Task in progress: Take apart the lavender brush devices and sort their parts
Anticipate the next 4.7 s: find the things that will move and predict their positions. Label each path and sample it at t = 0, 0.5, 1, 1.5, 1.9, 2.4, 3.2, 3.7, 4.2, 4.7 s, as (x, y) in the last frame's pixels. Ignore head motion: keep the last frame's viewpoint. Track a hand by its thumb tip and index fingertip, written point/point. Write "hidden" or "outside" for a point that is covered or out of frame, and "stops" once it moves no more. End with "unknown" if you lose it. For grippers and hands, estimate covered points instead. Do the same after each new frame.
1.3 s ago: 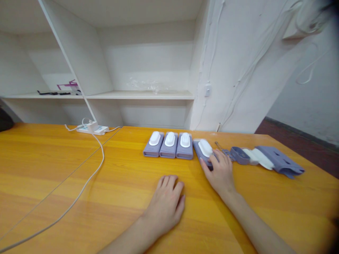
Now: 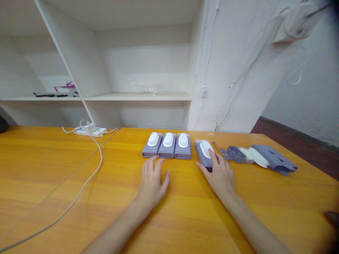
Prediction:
lavender slotted shell: (274, 159) (274, 159) (270, 155) (242, 136) (164, 142) (128, 145) (128, 144) (123, 146) stops
white lint roller in clear cap: (246, 155) (246, 155) (246, 155) (246, 155) (246, 155) (246, 155) (245, 152) (209, 148) (176, 174) (159, 160)
lavender device with white brush: (152, 145) (153, 144) (158, 144) (160, 144) stops
lavender device with white brush: (167, 145) (167, 145) (172, 145) (175, 145) stops
lavender device with white brush: (183, 146) (183, 146) (187, 146) (191, 146) stops
left hand: (166, 172)/(165, 160) (155, 151)/(150, 144) (160, 151)/(154, 143) (163, 138)/(159, 139) (159, 136)/(153, 136) (125, 139)/(114, 139) (132, 145)/(121, 142) (163, 155)/(158, 140) (176, 190)/(181, 183) (161, 170)/(163, 166)
right hand: (202, 162)/(210, 150) (243, 148)/(250, 143) (266, 157)/(278, 155) (240, 145)/(255, 136) (179, 170)/(177, 155) (247, 160)/(249, 156) (249, 156)/(250, 156) (214, 158)/(213, 156) (183, 190)/(175, 186) (231, 156)/(236, 154)

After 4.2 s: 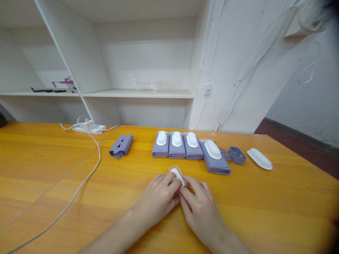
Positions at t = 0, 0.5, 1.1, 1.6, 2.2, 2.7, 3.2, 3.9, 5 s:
white lint roller in clear cap: (177, 176) (159, 161) (137, 147) (133, 144) stops
small lavender end cup: (237, 156) (236, 155) (239, 151) (184, 170) (150, 158) (142, 145) stops
small flat lavender plate: (226, 155) (226, 155) (226, 155) (226, 155) (226, 155) (226, 155) (226, 152) hidden (253, 162)
left hand: (177, 193)/(182, 185) (161, 171)/(163, 166) (136, 154)/(140, 149) (175, 186)/(177, 162) (151, 167)/(148, 170) (143, 151)/(144, 151) (150, 157)/(151, 152) (152, 160)/(152, 160) (184, 174)/(184, 160)
right hand: (184, 193)/(176, 189) (235, 157)/(239, 155) (239, 156)/(243, 154) (187, 178)/(186, 177) (218, 159)/(216, 155) (242, 155)/(242, 151) (222, 151)/(221, 149) (241, 156)/(243, 156) (213, 161)/(221, 148)

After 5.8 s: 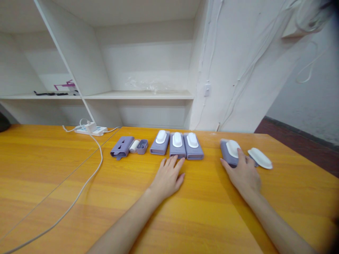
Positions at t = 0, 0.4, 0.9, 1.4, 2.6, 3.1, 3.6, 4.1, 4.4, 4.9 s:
white oval brush head: (260, 158) (260, 158) (260, 158) (260, 158) (260, 158) (260, 158) (254, 154) (259, 156) (255, 154) (246, 147)
small flat lavender plate: hidden hidden hidden (249, 164) hidden (245, 156) stops
right hand: (225, 158)/(240, 150) (224, 159)/(238, 150) (253, 159)/(255, 166) (254, 160)/(253, 168) unknown

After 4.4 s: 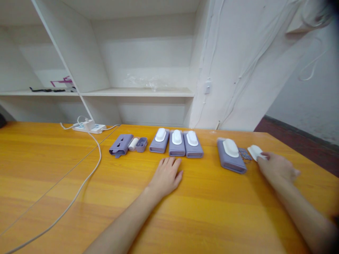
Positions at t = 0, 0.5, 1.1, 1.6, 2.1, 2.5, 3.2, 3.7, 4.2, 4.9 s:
lavender brush device body: (231, 157) (231, 157) (221, 155) (221, 155) (220, 155) (220, 181) (189, 183) (189, 186) (200, 183) (195, 192)
white oval brush head: (230, 147) (230, 147) (220, 147) (220, 147) (223, 149) (223, 173) (189, 177) (191, 181) (202, 178) (195, 187)
clear plastic cap: (223, 139) (223, 139) (212, 139) (212, 139) (213, 139) (208, 159) (168, 186) (169, 184) (160, 171) (160, 165)
white lint roller: hidden hidden hidden hidden hidden hidden (169, 186) (171, 183) (181, 178) (174, 194)
white oval brush head: (256, 152) (248, 145) (230, 144) (231, 146) stops
left hand: (182, 172)/(182, 162) (182, 172)/(182, 162) (183, 172)/(182, 162) (182, 172)/(183, 162) (182, 172)/(183, 162) (191, 183)/(186, 160) (188, 208)/(178, 167) (181, 208)/(176, 166) (170, 184)/(161, 161) (186, 210)/(184, 175)
right hand: (260, 154)/(265, 154) (252, 148)/(254, 146) (231, 145)/(234, 146) (229, 144)/(233, 146) (217, 157)/(234, 147) (223, 189)/(230, 170) (196, 198)/(197, 166) (193, 198)/(189, 171) (202, 195)/(199, 168) (198, 204)/(196, 170)

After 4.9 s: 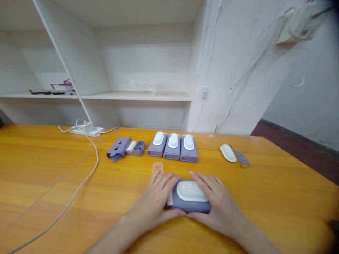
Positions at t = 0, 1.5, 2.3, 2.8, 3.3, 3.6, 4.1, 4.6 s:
lavender brush device body: (192, 197) (196, 209) (198, 200) (198, 193) (201, 189) stops
white oval brush head: (192, 191) (196, 200) (199, 190) (199, 185) (203, 182) stops
clear plastic cap: (158, 169) (158, 169) (158, 169) (158, 169) (158, 169) (159, 171) (134, 164) (128, 160)
white lint roller: (171, 198) (172, 209) (174, 195) (173, 185) (158, 165) (160, 168) (133, 163) (129, 158)
left hand: (182, 215)/(180, 180) (180, 238)/(168, 203) (177, 208)/(179, 182) (172, 190)/(177, 176) (159, 172)/(155, 155) (158, 173)/(159, 168) (134, 169)/(130, 167) (133, 161)/(127, 157)
right hand: (194, 209)/(192, 174) (200, 227)/(193, 184) (199, 218)/(195, 179) (198, 210)/(196, 175) (202, 202)/(201, 172) (201, 203)/(199, 173) (201, 203)/(199, 173) (200, 200)/(201, 172)

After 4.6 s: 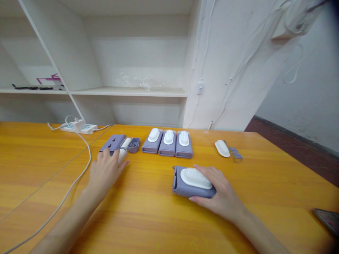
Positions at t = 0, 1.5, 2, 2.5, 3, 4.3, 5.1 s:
lavender brush device body: (194, 183) (179, 185) (178, 184) (177, 184) (184, 196) (180, 185) (180, 184)
white oval brush head: (197, 178) (179, 181) (181, 177) (182, 179) (183, 189) (227, 165) (228, 163)
left hand: (127, 158)/(121, 154) (179, 200)/(160, 162) (177, 196)/(162, 162) (178, 202)/(163, 159) (176, 217)/(169, 161) (171, 202)/(162, 159) (171, 202)/(162, 160)
right hand: (194, 195)/(195, 167) (171, 184)/(186, 161) (175, 181)/(182, 165) (179, 187)/(181, 173) (191, 198)/(184, 185) (224, 168)/(229, 159) (225, 165)/(232, 158)

